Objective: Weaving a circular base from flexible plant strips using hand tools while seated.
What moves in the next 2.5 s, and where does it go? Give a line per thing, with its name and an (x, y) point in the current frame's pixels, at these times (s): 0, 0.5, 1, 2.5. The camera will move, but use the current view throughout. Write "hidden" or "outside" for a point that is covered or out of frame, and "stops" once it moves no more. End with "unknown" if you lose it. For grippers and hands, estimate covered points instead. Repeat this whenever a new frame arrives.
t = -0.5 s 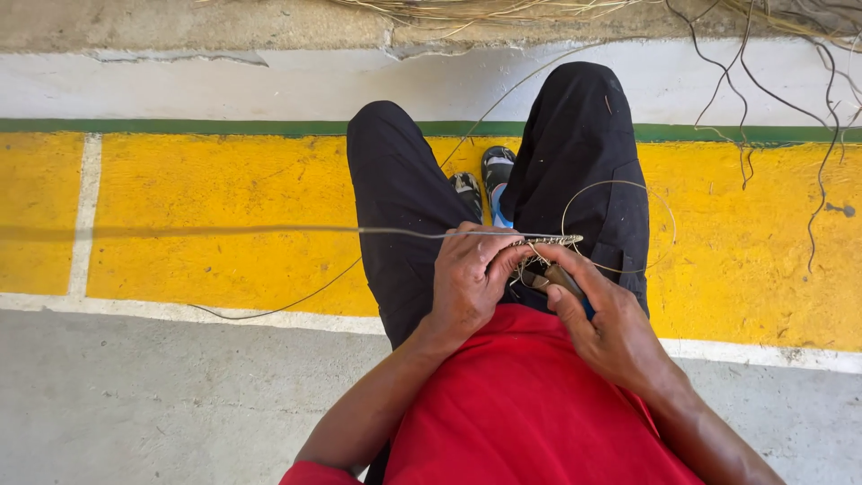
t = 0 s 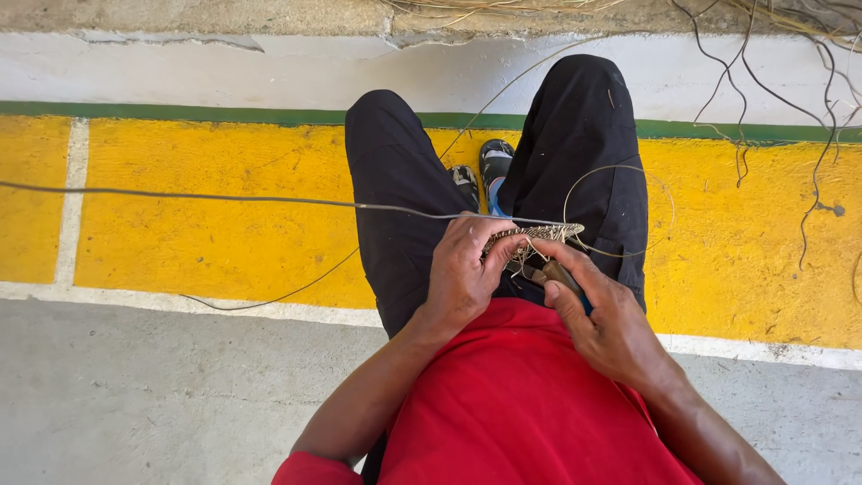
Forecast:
long dark plant strip: (290, 201) (291, 248) (294, 254) (295, 296)

